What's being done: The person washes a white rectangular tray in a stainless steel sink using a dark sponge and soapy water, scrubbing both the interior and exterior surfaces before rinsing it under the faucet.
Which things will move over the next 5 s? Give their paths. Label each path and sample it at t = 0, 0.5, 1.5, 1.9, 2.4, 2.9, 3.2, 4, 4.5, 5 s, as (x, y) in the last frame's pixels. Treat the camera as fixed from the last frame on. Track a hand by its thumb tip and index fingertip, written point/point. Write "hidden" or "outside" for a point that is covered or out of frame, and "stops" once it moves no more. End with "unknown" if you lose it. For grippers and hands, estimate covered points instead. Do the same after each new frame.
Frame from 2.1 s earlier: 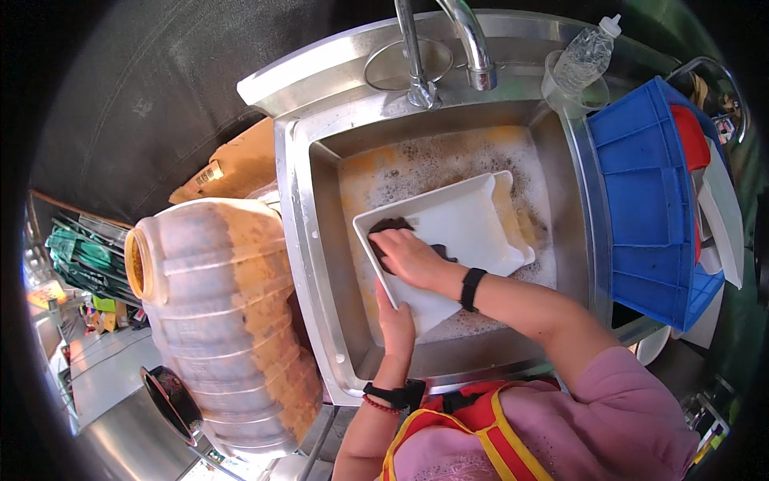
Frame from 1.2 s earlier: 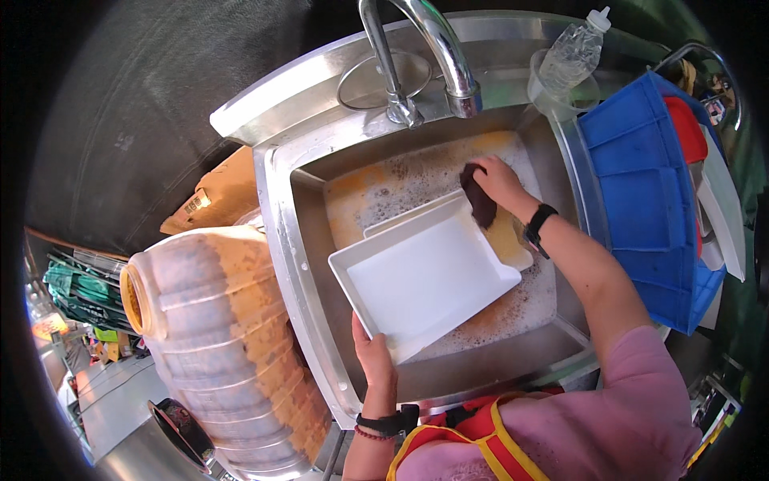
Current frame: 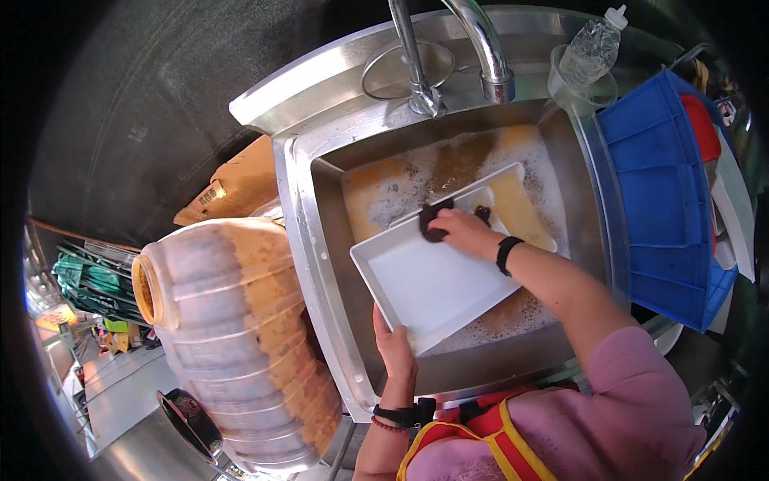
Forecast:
white rectangular tray: (433, 272) (436, 274) (435, 270) (433, 262) (422, 261) (427, 258) (431, 250) (418, 261) (413, 254) (421, 265)
dark scouring cloth: (436, 220) (432, 227) (451, 239) (428, 256) (442, 275) (463, 276) (450, 279) (473, 230) (423, 270) (475, 235)
left hand: (404, 328)/(381, 299) (405, 325)/(383, 296) (400, 318)/(380, 298) (388, 310)/(371, 291) (385, 303)/(366, 284) (372, 299)/(367, 283) (380, 299)/(372, 282) (382, 309)/(362, 290) (381, 323)/(356, 294) (389, 328)/(366, 297)
right hand: (445, 237)/(434, 229) (411, 254)/(409, 245) (432, 264)/(425, 246) (409, 318)/(403, 313) (442, 330)/(441, 326) (427, 322)/(421, 316) (391, 293)/(387, 288) (460, 256)/(455, 251) (411, 284)/(394, 271) (473, 229)/(467, 217)

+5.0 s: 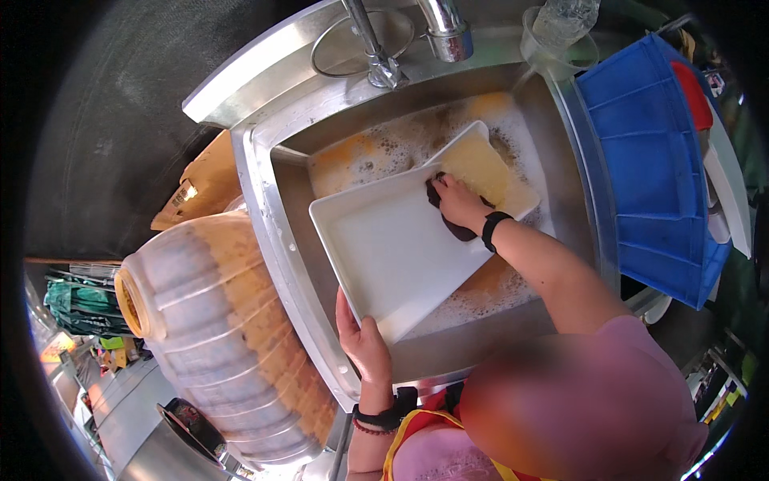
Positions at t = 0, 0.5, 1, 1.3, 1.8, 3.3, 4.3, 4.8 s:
white rectangular tray: (394, 247) (395, 247) (384, 264) (365, 277) (378, 273) (372, 280) (437, 294) (426, 317)
dark scouring cloth: (452, 209) (478, 243) (510, 263) (496, 268) (374, 293) (461, 243) (500, 213) (452, 302)
left hand: (366, 316)/(340, 285) (360, 310)/(339, 280) (348, 331)/(326, 301) (339, 338)/(312, 315) (352, 336)/(325, 311) (344, 337)/(323, 311) (390, 357)/(400, 350) (391, 360)/(394, 347)
right hand: (449, 203)/(442, 191) (486, 259)/(476, 253) (514, 291)/(504, 284) (507, 286)/(495, 267) (378, 326)/(365, 300) (466, 267)/(451, 264) (503, 204)/(501, 190) (465, 324)/(449, 298)

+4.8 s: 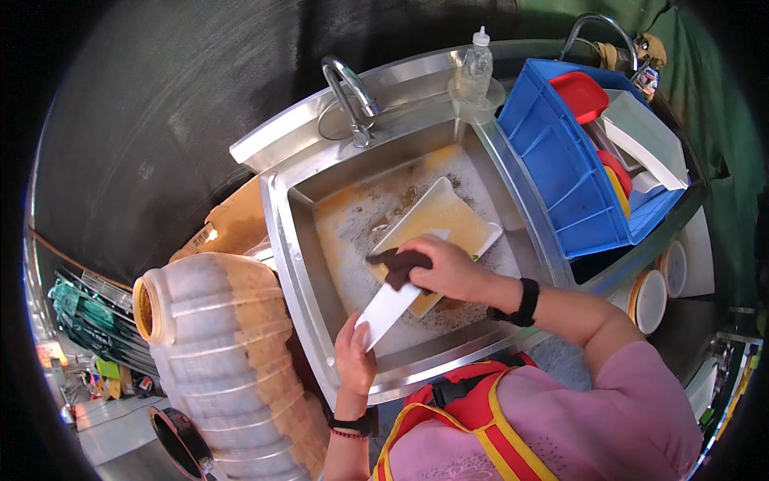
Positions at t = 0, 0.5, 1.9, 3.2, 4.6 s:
white rectangular tray: (394, 301) (394, 298) (346, 300) (357, 296) (365, 295)
dark scouring cloth: (400, 263) (417, 246) (353, 328) (442, 264) (354, 269)
left hand: (370, 343)/(368, 322) (367, 339)/(358, 317) (321, 329)/(335, 306) (342, 327)/(330, 305) (336, 318)/(328, 306)
right hand: (411, 280)/(398, 262) (430, 241)/(425, 230) (378, 345)/(359, 342) (439, 240)/(440, 231) (347, 306)/(344, 295)

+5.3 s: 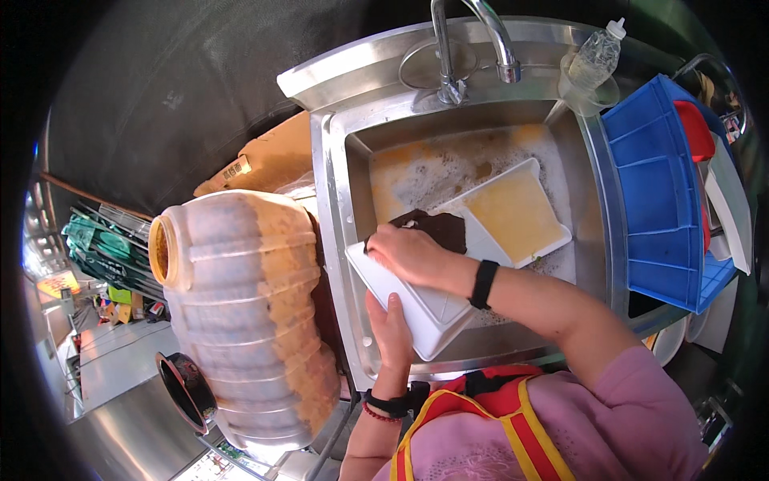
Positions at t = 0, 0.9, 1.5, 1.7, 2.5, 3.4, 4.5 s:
white rectangular tray: (423, 279) (431, 279) (444, 269) (457, 271) (508, 344) (431, 290) outside
dark scouring cloth: (427, 232) (441, 238) (497, 213) (503, 222) (458, 268) (528, 227) (539, 278)
left hand: (392, 299)/(383, 285) (409, 300)/(398, 284) (391, 288)/(389, 271) (400, 281)/(400, 267) (385, 310)/(406, 324) (287, 335)/(310, 307) (480, 449)/(463, 454)
right hand: (378, 262)/(379, 255) (405, 256)/(408, 249) (504, 239)/(498, 226) (514, 236)/(509, 227) (453, 276)/(458, 255) (520, 251)/(517, 232) (514, 421)/(491, 407)

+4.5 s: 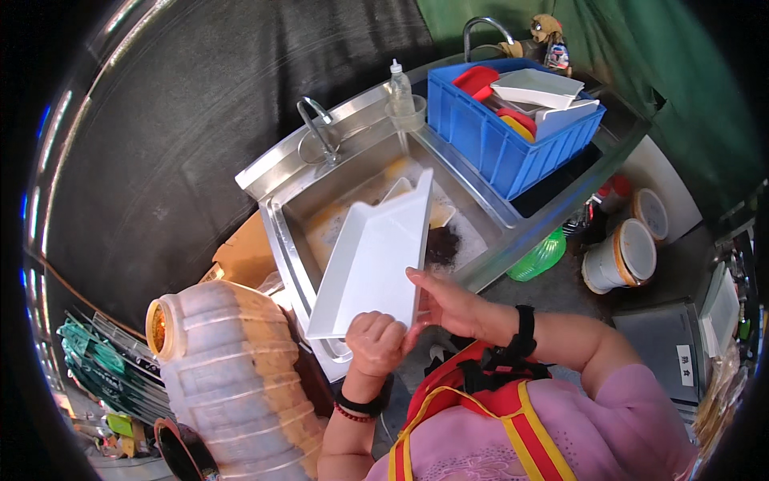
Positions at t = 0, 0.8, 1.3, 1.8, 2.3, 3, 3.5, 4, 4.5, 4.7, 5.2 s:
white rectangular tray: (375, 262) (684, 309) (730, 356) (736, 328) (730, 314) hidden hidden hidden hidden hidden hidden
dark scouring cloth: (441, 244) (441, 244) (441, 244) (441, 244) (441, 244) (431, 246) (437, 258) (387, 248) (384, 252) (379, 250) (373, 244)
white rectangular tray: (421, 207) (421, 207) (421, 207) (421, 207) (421, 207) (421, 207) (421, 207) (399, 237) (403, 239) (399, 238) (395, 234)
left hand: (414, 326)/(399, 333) (594, 322)/(595, 303) (679, 355)/(682, 333) (591, 331)/(590, 323) (504, 326)/(500, 318) (347, 329)/(347, 319) (365, 272)/(369, 270) (360, 266)/(363, 263) (356, 297)/(359, 292) (368, 295)/(372, 290) (389, 276)/(385, 275)
right hand: (410, 269)/(398, 282) (666, 337)/(645, 323) (677, 376)/(675, 366) (718, 340)/(710, 337) (611, 327)/(606, 328) (447, 255)/(436, 247) (438, 270)/(434, 269) (379, 281)/(386, 278) (382, 279)/(391, 279) (381, 274)/(391, 274) (376, 263)/(384, 260)

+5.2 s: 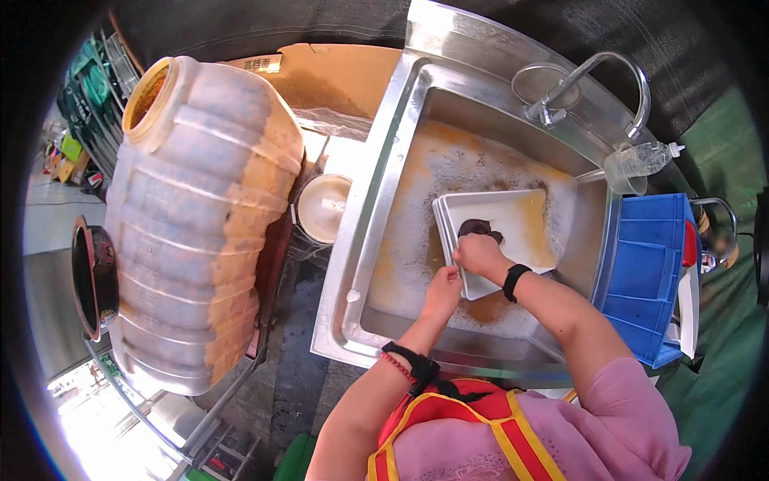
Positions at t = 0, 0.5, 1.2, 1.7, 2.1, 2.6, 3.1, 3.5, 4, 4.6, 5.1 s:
dark scouring cloth: (478, 233) (508, 238) (488, 205) (493, 208) (458, 211) (449, 176) (447, 228) (494, 234) (468, 236) (476, 226) (503, 211)
white rectangular tray: (499, 238) (504, 232) (467, 234) (474, 234) (480, 233) (482, 223) (476, 204) (465, 199) (456, 209) (469, 211) (480, 217)
left hand: (458, 277)/(451, 265) (464, 255)/(451, 230) (424, 256)/(412, 221) (439, 257)/(428, 224) (432, 226)/(428, 216) (443, 234)/(423, 209) (436, 219)/(423, 188) (435, 215)/(420, 189) (435, 220)/(421, 195) (435, 244)/(420, 213) (435, 249)/(433, 211)
right hand: (458, 249)/(466, 252) (501, 241)/(503, 224) (502, 219)/(491, 206) (471, 221)/(465, 207) (435, 235)/(428, 218) (428, 179)/(421, 166) (451, 261)/(443, 249) (467, 261)/(459, 251) (466, 253)/(463, 245) (462, 207)/(465, 195) (507, 185)/(511, 180)

